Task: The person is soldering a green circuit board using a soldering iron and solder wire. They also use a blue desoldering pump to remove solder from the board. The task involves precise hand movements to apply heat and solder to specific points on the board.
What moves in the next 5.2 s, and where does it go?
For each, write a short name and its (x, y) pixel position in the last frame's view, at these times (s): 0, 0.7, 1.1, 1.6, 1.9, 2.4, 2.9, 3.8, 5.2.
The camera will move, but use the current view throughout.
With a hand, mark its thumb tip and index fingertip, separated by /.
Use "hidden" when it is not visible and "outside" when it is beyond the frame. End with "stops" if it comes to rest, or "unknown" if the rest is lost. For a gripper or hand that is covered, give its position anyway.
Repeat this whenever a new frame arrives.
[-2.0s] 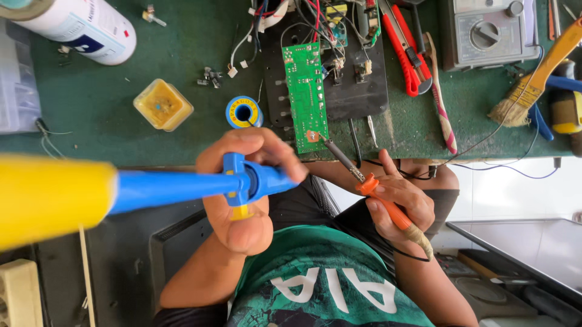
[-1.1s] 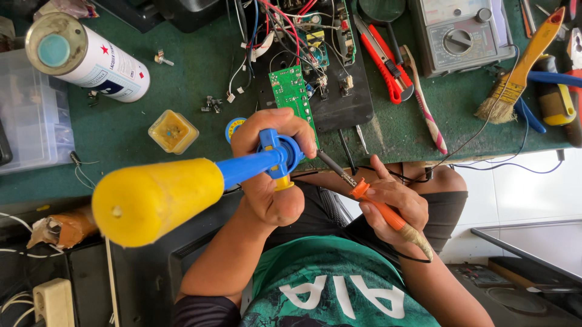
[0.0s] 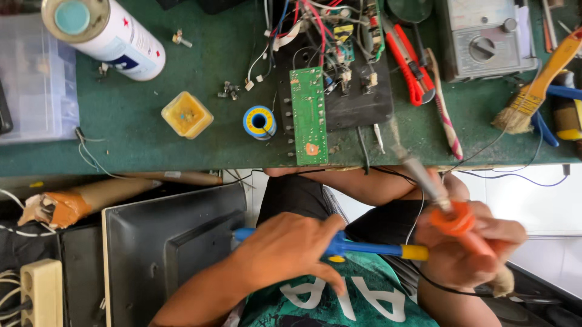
blue and yellow desoldering pump: (335, 245) (291, 161) (296, 159) stops
orange soldering iron: (452, 219) (412, 204) (374, 196) (372, 196) stops
left hand: (344, 299)/(326, 234) (308, 168)/(289, 130) (315, 159)/(296, 129) (317, 160)/(297, 129) (315, 158)/(297, 128) (316, 160)/(297, 130) stops
right hand: (494, 263)/(478, 232) (423, 224)/(438, 215) (384, 211)/(387, 203) (382, 211)/(383, 203) (380, 214)/(380, 203) (382, 212)/(382, 204) (382, 213)/(382, 205) (380, 214)/(381, 205) (377, 210)/(380, 202)

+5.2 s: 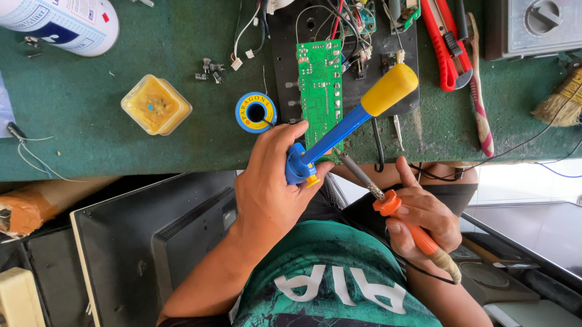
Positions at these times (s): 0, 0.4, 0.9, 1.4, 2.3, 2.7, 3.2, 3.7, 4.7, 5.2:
blue and yellow desoldering pump: (300, 163) (303, 165) (265, 162) (286, 172) (287, 177) (292, 178) (309, 168) (287, 177) (162, 106) (156, 85)
orange soldering iron: (387, 203) (417, 198) (462, 201) (388, 190) (395, 194) (415, 194) (400, 149) (400, 155) (385, 158) (392, 152)
long green circuit board: (320, 100) (320, 102) (320, 120) (335, 142) (331, 138) (336, 135) (336, 115) (320, 124) (320, 116) (321, 112)
left hand: (328, 164)/(304, 127) (335, 169)/(308, 127) (304, 176)/(300, 140) (289, 183)/(327, 169) (310, 193)/(324, 154) (335, 199)/(326, 153) (361, 173)/(329, 133) (342, 195)/(293, 146) (191, 143)/(107, 105) (179, 127)/(149, 89)
right hand: (397, 223)/(401, 213) (428, 223)/(438, 212) (474, 246)/(476, 222) (346, 217)/(385, 217) (378, 224)/(369, 196) (358, 210)/(411, 216) (361, 172)/(396, 171) (344, 175)/(392, 180) (331, 177)/(372, 180) (339, 174)/(379, 175)

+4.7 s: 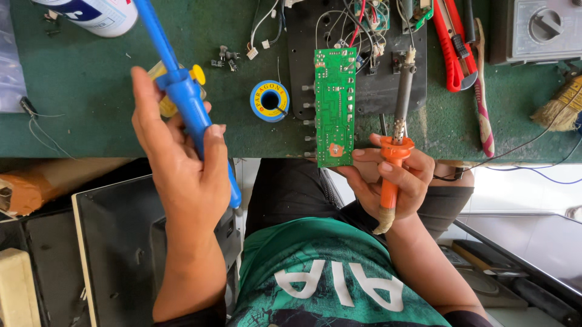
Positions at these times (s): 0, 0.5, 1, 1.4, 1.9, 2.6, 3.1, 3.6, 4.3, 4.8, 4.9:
blue and yellow desoldering pump: (182, 88) (180, 67) (180, 52) (181, 46) (205, 37) stops
orange soldering iron: (397, 149) (404, 144) (409, 144) (410, 143) (412, 144) (402, 144) (401, 143) (390, 148) (384, 144) stops
long green circuit board: (335, 107) (334, 104) (337, 104) (339, 101) (351, 97) (363, 93) (367, 93) (362, 94) stops
small yellow flux tub: (166, 91) (166, 91) (125, 57) (117, 52) (139, 58) stops
left hand: (211, 124)/(138, 79) (202, 107)/(180, 66) (210, 75)/(204, 54) (213, 60)/(212, 59) (356, 146)/(361, 140) (371, 136)/(381, 140) (370, 137)/(379, 138) (370, 136)/(378, 141) (361, 136)/(373, 139) stops
right hand: (341, 168)/(385, 169) (349, 165)/(391, 165) (355, 162)/(397, 163) (356, 162)/(398, 164) (360, 163)/(405, 165) (368, 160)/(395, 159) (375, 159)/(397, 157) (367, 160)/(390, 160) (367, 157)/(392, 156) stops

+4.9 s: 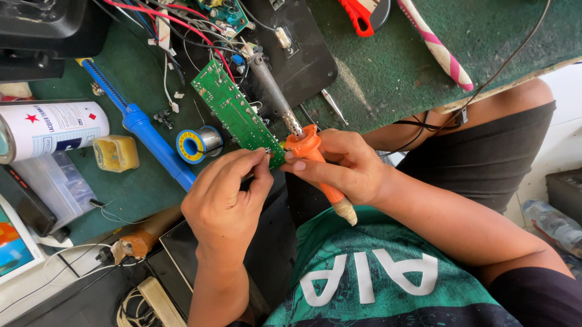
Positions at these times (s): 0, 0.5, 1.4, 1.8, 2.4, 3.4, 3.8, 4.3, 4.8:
orange soldering iron: (303, 142) (302, 143) (302, 142) (304, 143) (307, 143) (304, 146) (306, 149) (308, 148) (332, 149)
left hand: (260, 153)/(263, 152) (259, 149)/(264, 147) (265, 150)/(268, 152) (269, 151)/(270, 154) (271, 147)/(272, 151) (251, 157)/(256, 149) (253, 163)/(262, 154) (150, 152)/(147, 153) (186, 172)/(148, 143)
right hand: (303, 158)/(310, 156) (303, 157)/(312, 154) (304, 157)/(315, 154) (304, 156)/(315, 153) (307, 157)/(318, 153) (288, 169)/(291, 169) (292, 168)/(296, 170) (285, 172)/(298, 175) (307, 169)/(322, 182)

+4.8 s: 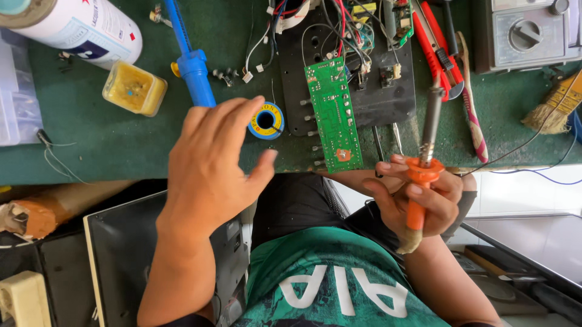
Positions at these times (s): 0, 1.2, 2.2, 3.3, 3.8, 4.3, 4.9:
orange soldering iron: (424, 170) (418, 202) (405, 217) (402, 210) stops
blue and yellow solder wire spool: (266, 120) (320, 206) (314, 174) (324, 179) (264, 139) (251, 128) (251, 128)
left hand: (265, 142)/(259, 97) (343, 208)/(336, 189) (334, 173)/(322, 134) (330, 165)/(337, 146) (291, 124)/(268, 115) (346, 156)/(330, 128) (343, 157)/(331, 130)
right hand: (369, 182)/(419, 192) (390, 221)/(431, 224) (413, 238)/(419, 227) (408, 231)/(414, 218) stops

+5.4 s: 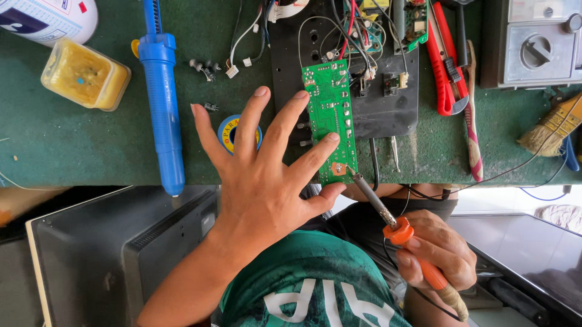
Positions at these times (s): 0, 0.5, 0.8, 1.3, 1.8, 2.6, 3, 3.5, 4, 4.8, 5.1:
blue and yellow desoldering pump: (158, 53) (158, 53) (158, 53) (158, 53) (158, 53) (158, 53) (158, 53) (158, 53) (158, 53) (154, 54) (161, 86)
blue and yellow solder wire spool: (237, 134) (237, 134) (237, 134) (234, 149) (300, 196) (313, 191) (316, 193) (318, 192) (314, 190) (225, 135) (225, 135)
left hand: (339, 174)/(333, 144) (340, 178)/(332, 143) (347, 181)/(330, 138) (251, 162)/(229, 126) (330, 186)/(323, 163) (332, 193)/(330, 159) (336, 191)/(340, 161) (337, 190)/(343, 161) (334, 185)/(333, 158) (168, 125)/(139, 90) (173, 156)/(128, 112)

